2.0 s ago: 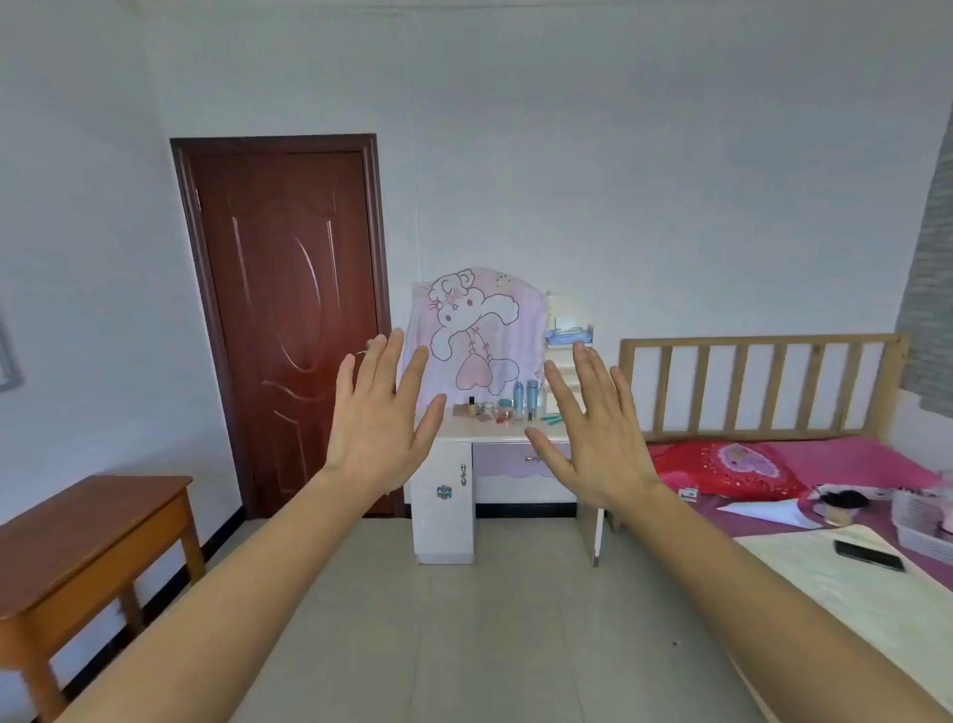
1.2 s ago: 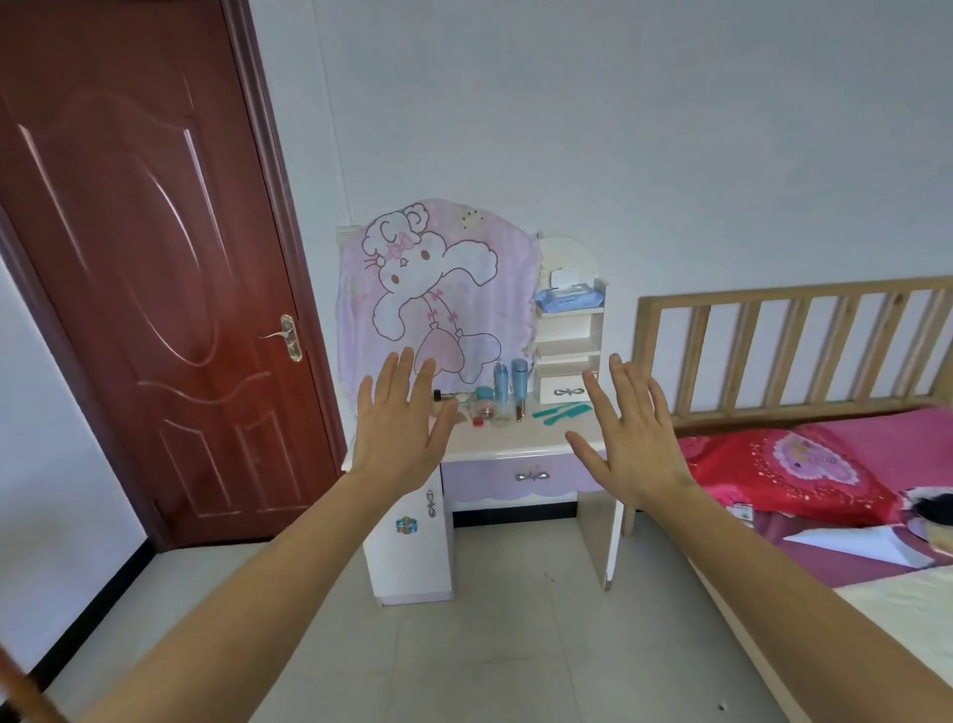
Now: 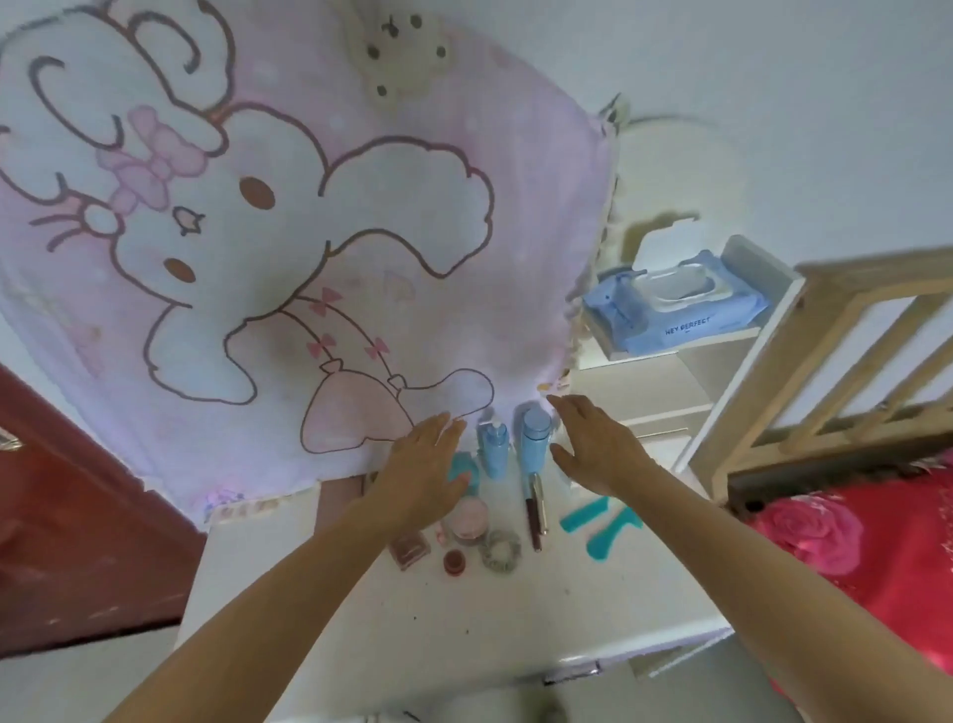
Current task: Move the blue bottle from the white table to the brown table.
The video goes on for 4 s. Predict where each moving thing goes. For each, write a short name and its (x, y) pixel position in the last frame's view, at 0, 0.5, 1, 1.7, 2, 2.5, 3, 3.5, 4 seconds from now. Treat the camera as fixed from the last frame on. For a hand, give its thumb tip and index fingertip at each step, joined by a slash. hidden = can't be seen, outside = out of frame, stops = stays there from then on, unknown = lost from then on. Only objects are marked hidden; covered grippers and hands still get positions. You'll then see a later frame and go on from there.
blue pump bottle: (493, 449) (493, 449) (490, 453) (119, 618) hidden hidden hidden hidden hidden
blue bottle with wide cap: (533, 441) (533, 441) (541, 445) (280, 473) outside hidden hidden hidden hidden
left hand: (468, 469)/(459, 414) (503, 451)/(500, 410) (498, 452)/(493, 433) (136, 623)/(22, 613) unknown
right hand: (552, 444)/(552, 393) (533, 452)/(523, 408) (539, 453)/(542, 419) (261, 506)/(271, 426) outside unknown

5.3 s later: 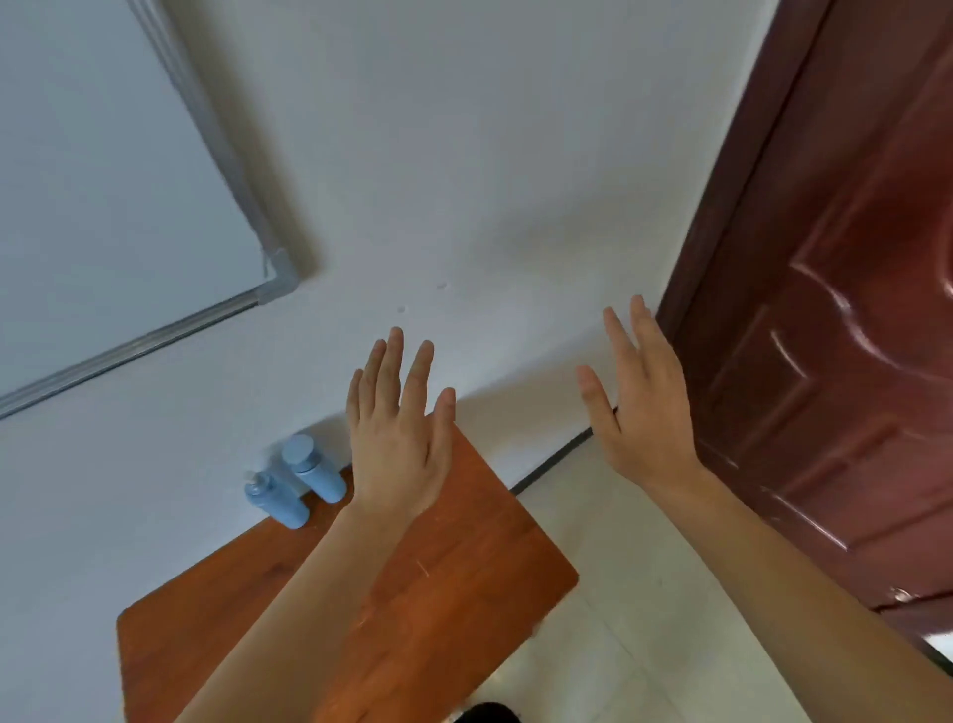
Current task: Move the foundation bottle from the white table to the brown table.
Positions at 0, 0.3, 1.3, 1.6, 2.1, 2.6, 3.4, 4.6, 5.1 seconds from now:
round clear powder jar: hidden hidden outside outside outside outside hidden outside (554, 632)
left hand: (444, 392)/(428, 347) outside/(945, 366) unknown
right hand: (585, 367)/(612, 310) outside unknown

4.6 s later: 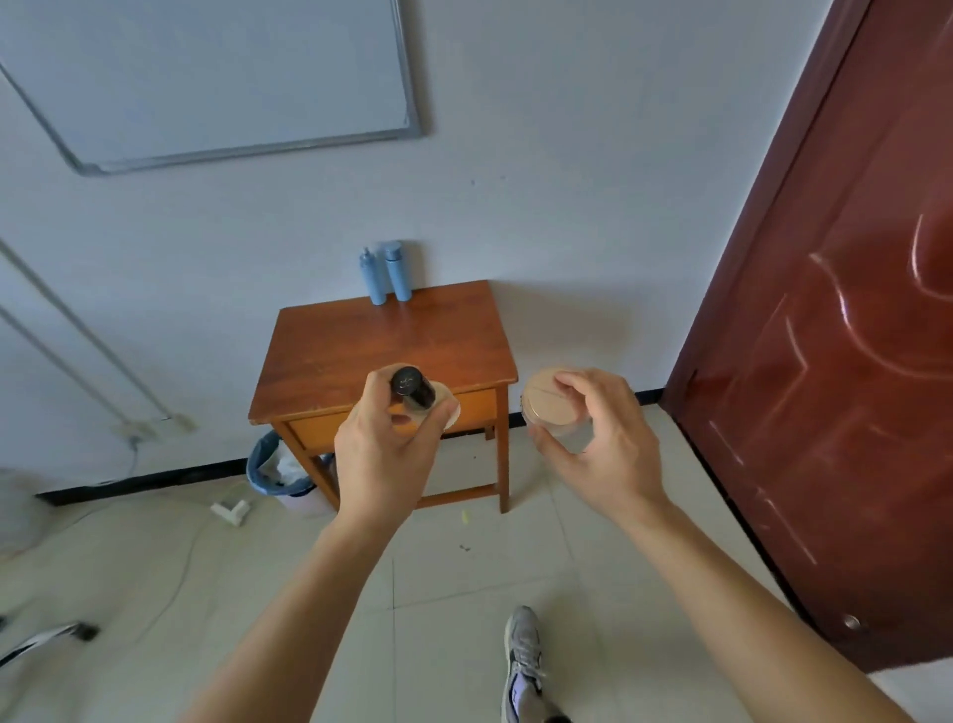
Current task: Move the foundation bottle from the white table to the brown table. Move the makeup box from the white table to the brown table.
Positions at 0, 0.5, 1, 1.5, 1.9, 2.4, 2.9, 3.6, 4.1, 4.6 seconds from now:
foundation bottle with black cap: (424, 398) (351, 245) (318, 250) (339, 278) (342, 282) stops
round clear powder jar: (554, 402) (437, 259) (389, 269) (386, 302) stops
left hand: (455, 401)/(419, 380) (366, 242)/(345, 231) (325, 251)/(320, 243) (342, 277)/(339, 268) (347, 277)/(341, 275) (359, 227)/(356, 212) (532, 265)/(548, 223) outside outside outside
right hand: (534, 425)/(561, 377) (424, 268)/(438, 238) (373, 274)/(383, 253) (371, 305)/(382, 291) (370, 304)/(384, 292) (422, 238)/(441, 229) (614, 336)/(681, 310) unknown

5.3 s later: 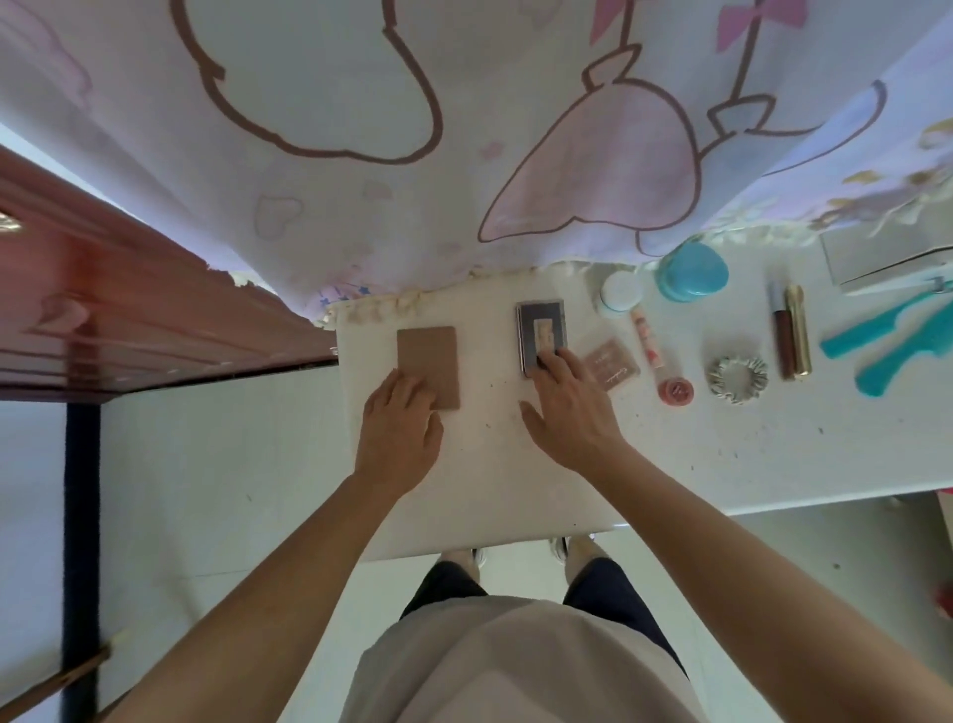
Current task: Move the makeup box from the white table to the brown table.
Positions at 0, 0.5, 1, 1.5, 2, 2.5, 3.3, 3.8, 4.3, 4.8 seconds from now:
flat pink makeup box: (427, 367) (422, 363) (336, 318) outside hidden outside outside outside outside outside
black makeup compact with clear lid: (542, 337) (530, 339) (502, 295) (227, 445) outside outside outside outside outside outside
left hand: (430, 420)/(428, 405) (454, 389)/(411, 345) (376, 367)/(317, 302) outside unknown
right hand: (523, 400)/(534, 361) (516, 363)/(530, 313) (489, 342)/(499, 269) (229, 536)/(173, 443) outside outside outside outside outside outside

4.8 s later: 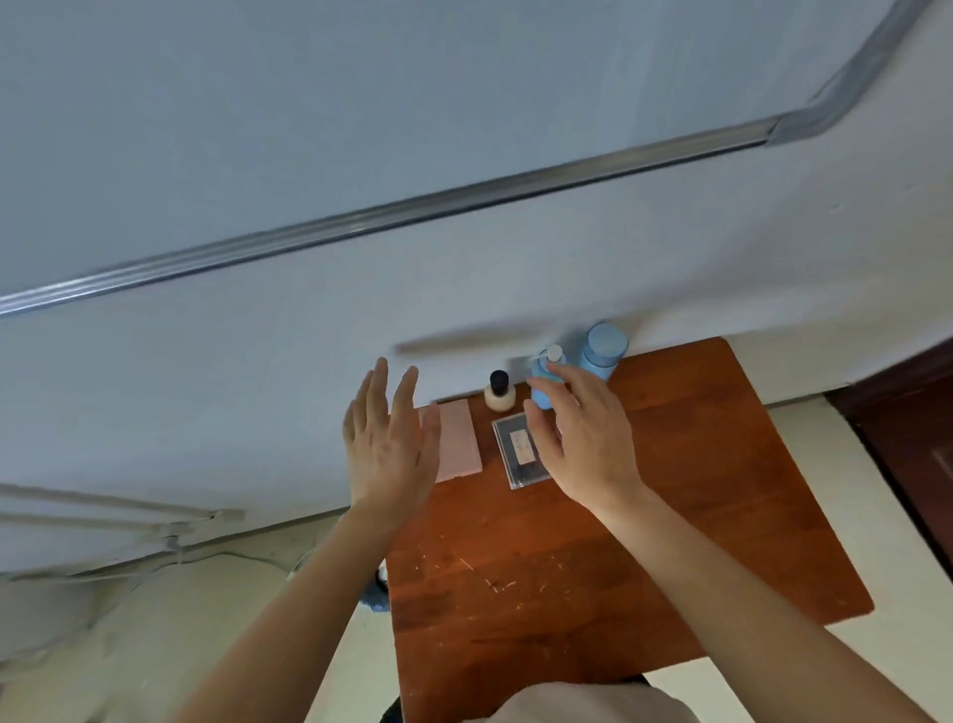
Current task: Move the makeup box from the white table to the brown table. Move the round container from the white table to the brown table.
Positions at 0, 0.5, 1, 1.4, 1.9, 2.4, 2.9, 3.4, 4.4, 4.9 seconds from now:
left hand: (428, 409)/(411, 375) (645, 411)/(646, 331) unknown
right hand: (531, 404)/(534, 380) (872, 534)/outside unknown

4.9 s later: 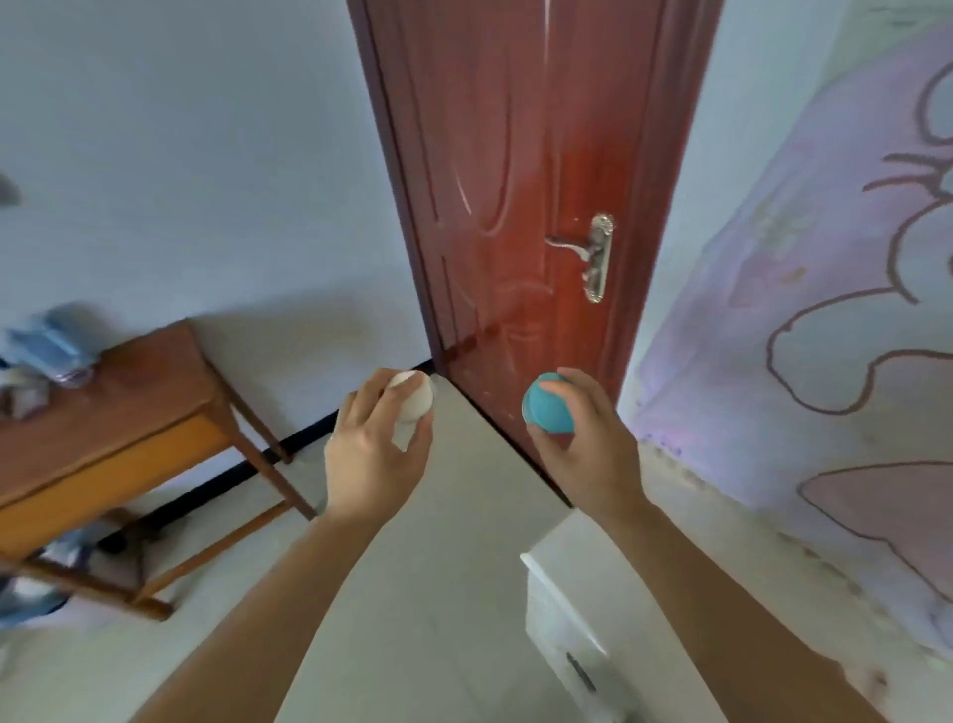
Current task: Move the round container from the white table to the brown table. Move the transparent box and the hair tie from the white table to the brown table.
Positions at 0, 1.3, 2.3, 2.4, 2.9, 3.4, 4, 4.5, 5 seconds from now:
small white jar: (410, 398) outside (63, 349) (68, 351) (61, 345) (17, 334) outside hidden hidden
round teal jar: (549, 405) (35, 291) (99, 328) (101, 329) (92, 324) (93, 332) (93, 332) hidden hidden
left hand: (425, 415)/(414, 382) outside (80, 366)/(78, 357) (84, 369)/(81, 358) (74, 358)/(72, 353) (64, 315)/(68, 313) (131, 278)/(152, 257) (342, 433)/(381, 390) (701, 525)/(749, 489)
right hand: (536, 428)/(547, 384) (36, 308)/(34, 283) (101, 344)/(101, 325) (105, 345)/(104, 327) (107, 333)/(108, 321) (132, 306)/(149, 297) (167, 316)/(198, 295) (372, 606)/(446, 617) outside

